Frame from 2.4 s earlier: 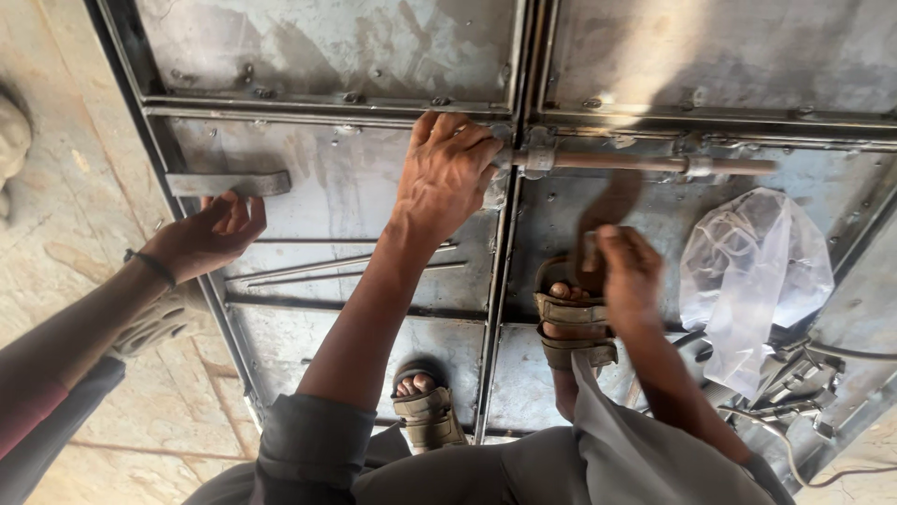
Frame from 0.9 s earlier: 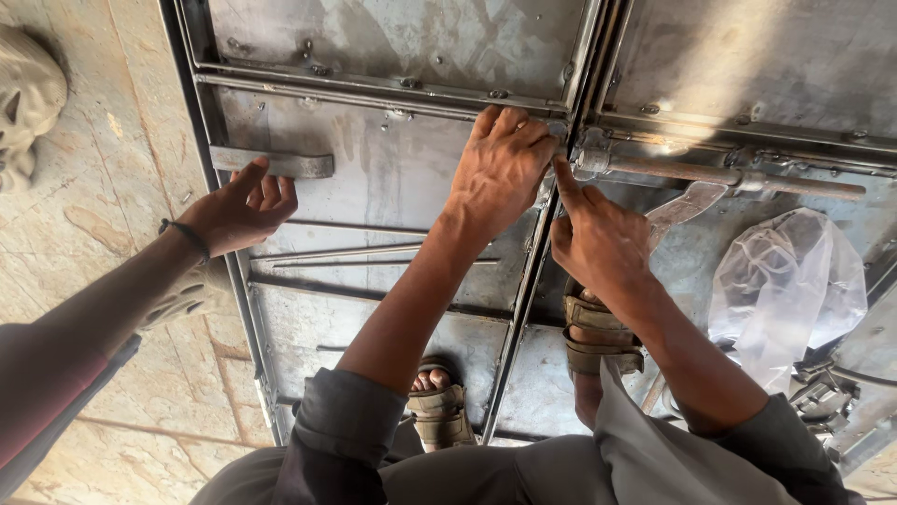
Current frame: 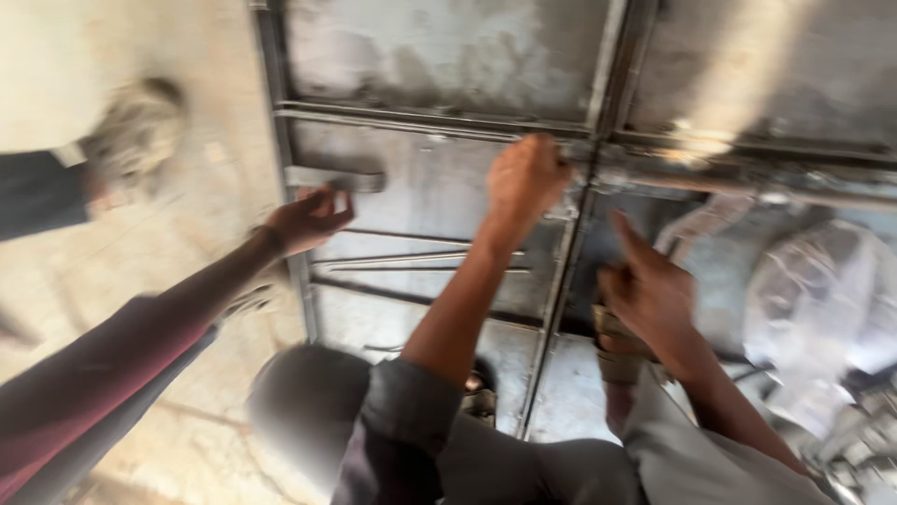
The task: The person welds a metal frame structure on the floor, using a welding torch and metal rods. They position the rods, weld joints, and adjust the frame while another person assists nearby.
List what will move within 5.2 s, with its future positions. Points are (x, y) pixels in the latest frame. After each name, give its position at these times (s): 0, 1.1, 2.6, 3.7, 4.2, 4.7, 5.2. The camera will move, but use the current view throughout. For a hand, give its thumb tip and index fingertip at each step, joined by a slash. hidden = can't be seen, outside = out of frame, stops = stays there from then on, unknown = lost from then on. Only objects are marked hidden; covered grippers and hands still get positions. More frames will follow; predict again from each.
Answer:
left hand: (570, 167)/(552, 167) (534, 163)/(503, 166) (565, 172)/(550, 177) (565, 172)/(552, 176) (555, 170)/(545, 162) (564, 172)/(545, 172) (565, 171)/(548, 173)
right hand: (616, 268)/(623, 213) (751, 394)/(805, 393) (624, 226)/(617, 243) (631, 225)/(622, 239) (625, 228)/(615, 232) (622, 226)/(615, 236) (627, 234)/(625, 237)

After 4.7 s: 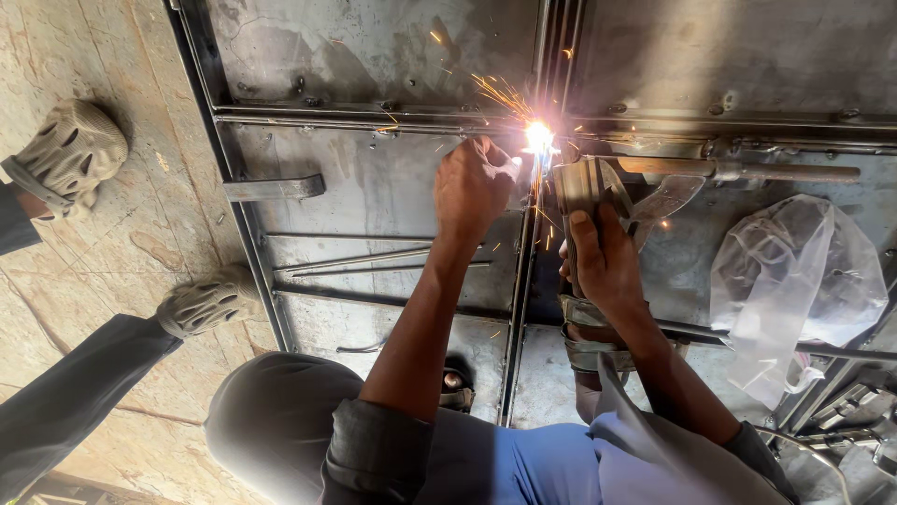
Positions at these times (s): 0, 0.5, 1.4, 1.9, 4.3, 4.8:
welding electrode holder: (582, 199) (591, 192) (552, 257) (567, 249) (555, 234) (561, 230)
left hand: (518, 160)/(499, 161) (518, 159)/(502, 162) (540, 115)/(540, 97) (549, 110)/(553, 87) unknown
right hand: (578, 213)/(574, 223) (586, 221)/(586, 223) (548, 282)/(559, 243) (557, 268)/(572, 227) (551, 269)/(570, 224) (558, 266)/(578, 221)

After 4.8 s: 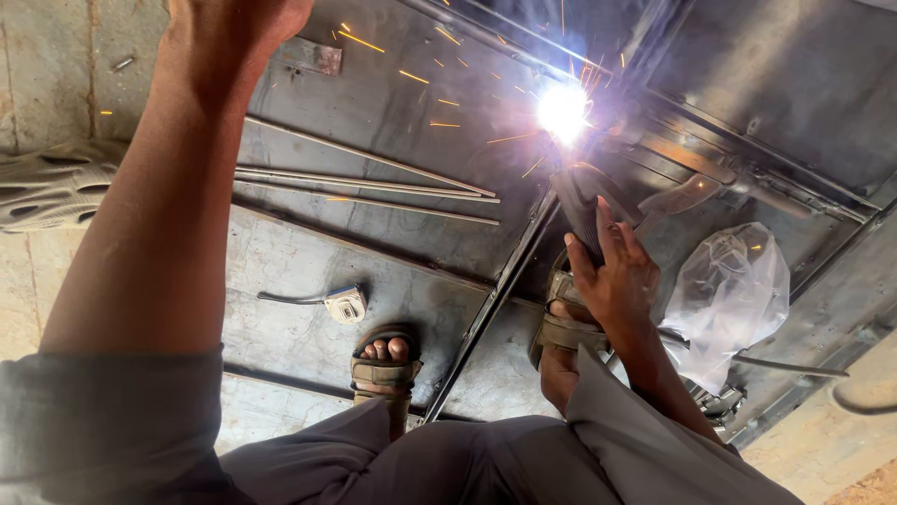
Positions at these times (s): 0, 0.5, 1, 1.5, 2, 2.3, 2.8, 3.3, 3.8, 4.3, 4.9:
welding electrode holder: (583, 203) (612, 209) (797, 374) outside (680, 432) outside (701, 379) (675, 370) (656, 373) (640, 350) (622, 388)
long welding rod: (369, 154) (369, 154) (369, 154) (372, 138) (351, 168) (340, 172) (668, 223) (783, 301) (625, 225) (587, 219) (603, 252)
right hand: (570, 239)/(603, 198) (604, 252)/(604, 230) (735, 385)/(791, 384) (745, 499)/(747, 488) (651, 409)/(681, 396) outside (705, 381)/(705, 333) (654, 373)/(672, 331) (636, 365)/(661, 337) (625, 343)/(645, 302) (608, 379)/(646, 366)

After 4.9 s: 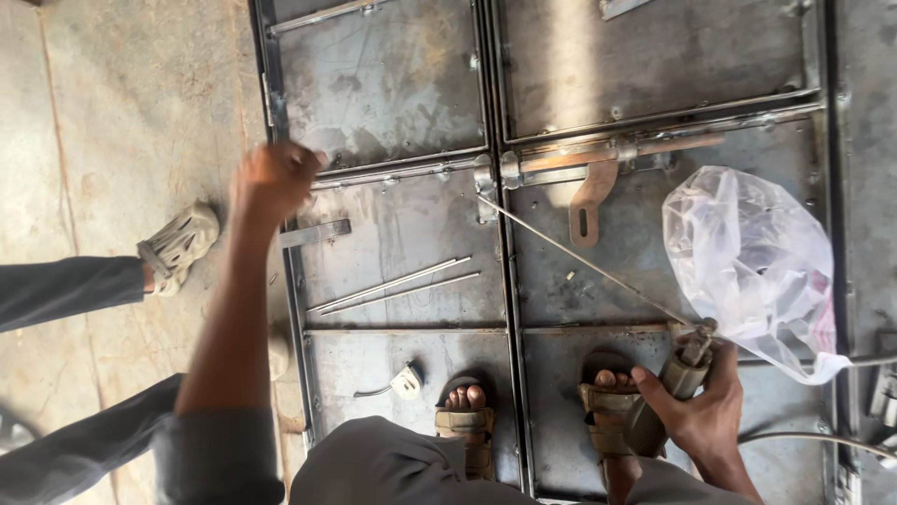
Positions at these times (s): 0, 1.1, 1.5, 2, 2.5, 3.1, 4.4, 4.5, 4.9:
welding electrode holder: (677, 382) (665, 378) (652, 360) stops
left hand: (313, 160)/(310, 168) (296, 161)/(284, 173) stops
right hand: (647, 373)/(697, 350) (625, 371)/(680, 349) (615, 353)/(664, 333) (612, 350)/(661, 332) stops

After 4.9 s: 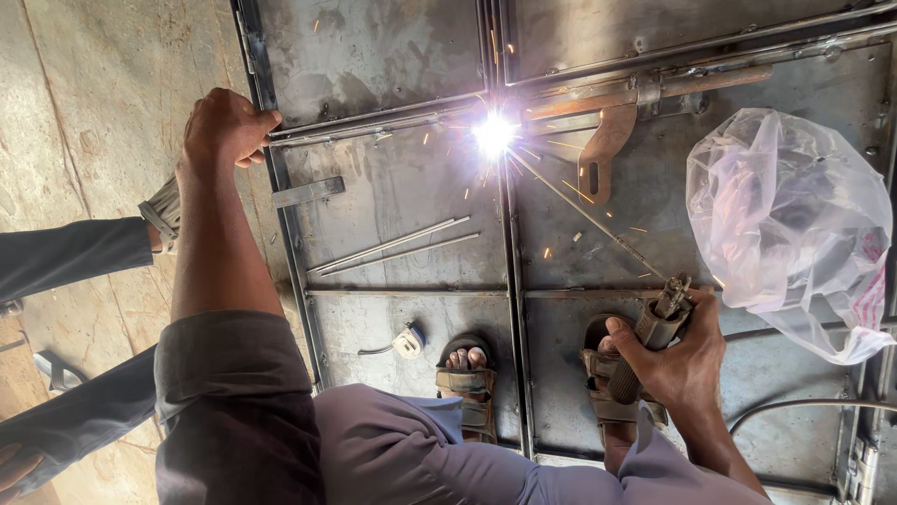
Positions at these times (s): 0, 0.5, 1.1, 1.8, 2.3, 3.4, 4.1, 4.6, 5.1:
welding electrode holder: (655, 328) (653, 331) (744, 348) (484, 336) (438, 322) (446, 303) stops
long welding rod: (587, 213) (586, 218) (643, 182) (418, 218) (402, 231) (413, 199) (416, 206) stops
left hand: (274, 115)/(261, 132) (272, 116)/(261, 133) (283, 168)/(283, 174) (313, 325)/(338, 332) (316, 313)/(341, 324) (323, 325)/(342, 334) stops
right hand: (611, 323)/(670, 300) (611, 323)/(668, 299) (694, 352)/(786, 294) (499, 368)/(471, 284) (444, 353)/(426, 278) (447, 310)/(444, 260) (444, 314)/(443, 258) (452, 316)/(452, 260) (448, 317)/(445, 264)

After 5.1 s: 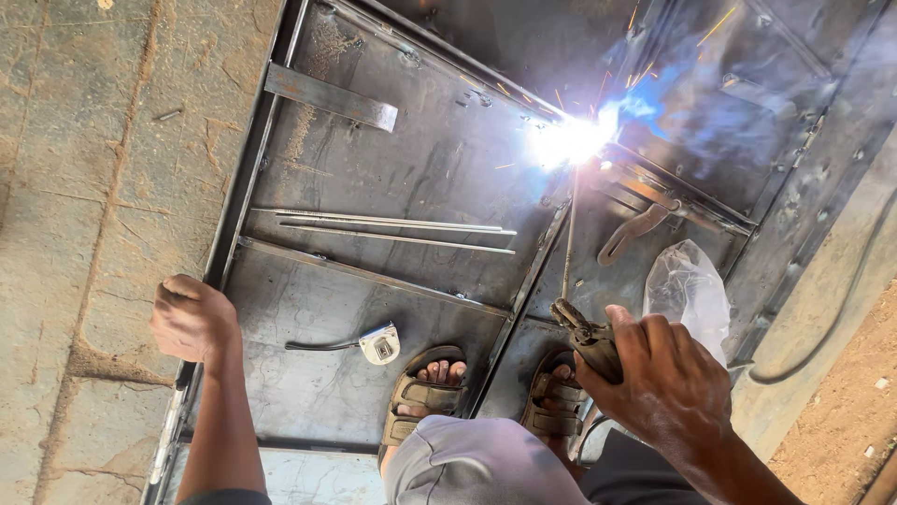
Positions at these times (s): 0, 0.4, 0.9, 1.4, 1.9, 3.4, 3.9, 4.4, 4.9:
welding electrode holder: (597, 348) (596, 347) (595, 347) (759, 316) (680, 349) (644, 344) (655, 341) (671, 337) (683, 330)
long welding rod: (570, 230) (570, 228) (569, 228) (686, 179) (672, 219) (643, 238) (651, 232) (665, 228) (672, 221)
left hand: (169, 282)/(199, 302) (169, 280)/(196, 296) (169, 283)/(199, 301) (163, 273)/(189, 289) (165, 257)/(142, 272) (353, 294)/(318, 288) stops
right hand: (578, 353)/(614, 307) (577, 354)/(613, 306) (579, 351)/(615, 306) (709, 315)/(767, 279) (687, 335)/(693, 317) (642, 330)/(649, 317) (652, 326)/(661, 313) (668, 321)/(676, 307) (679, 313)/(687, 299)

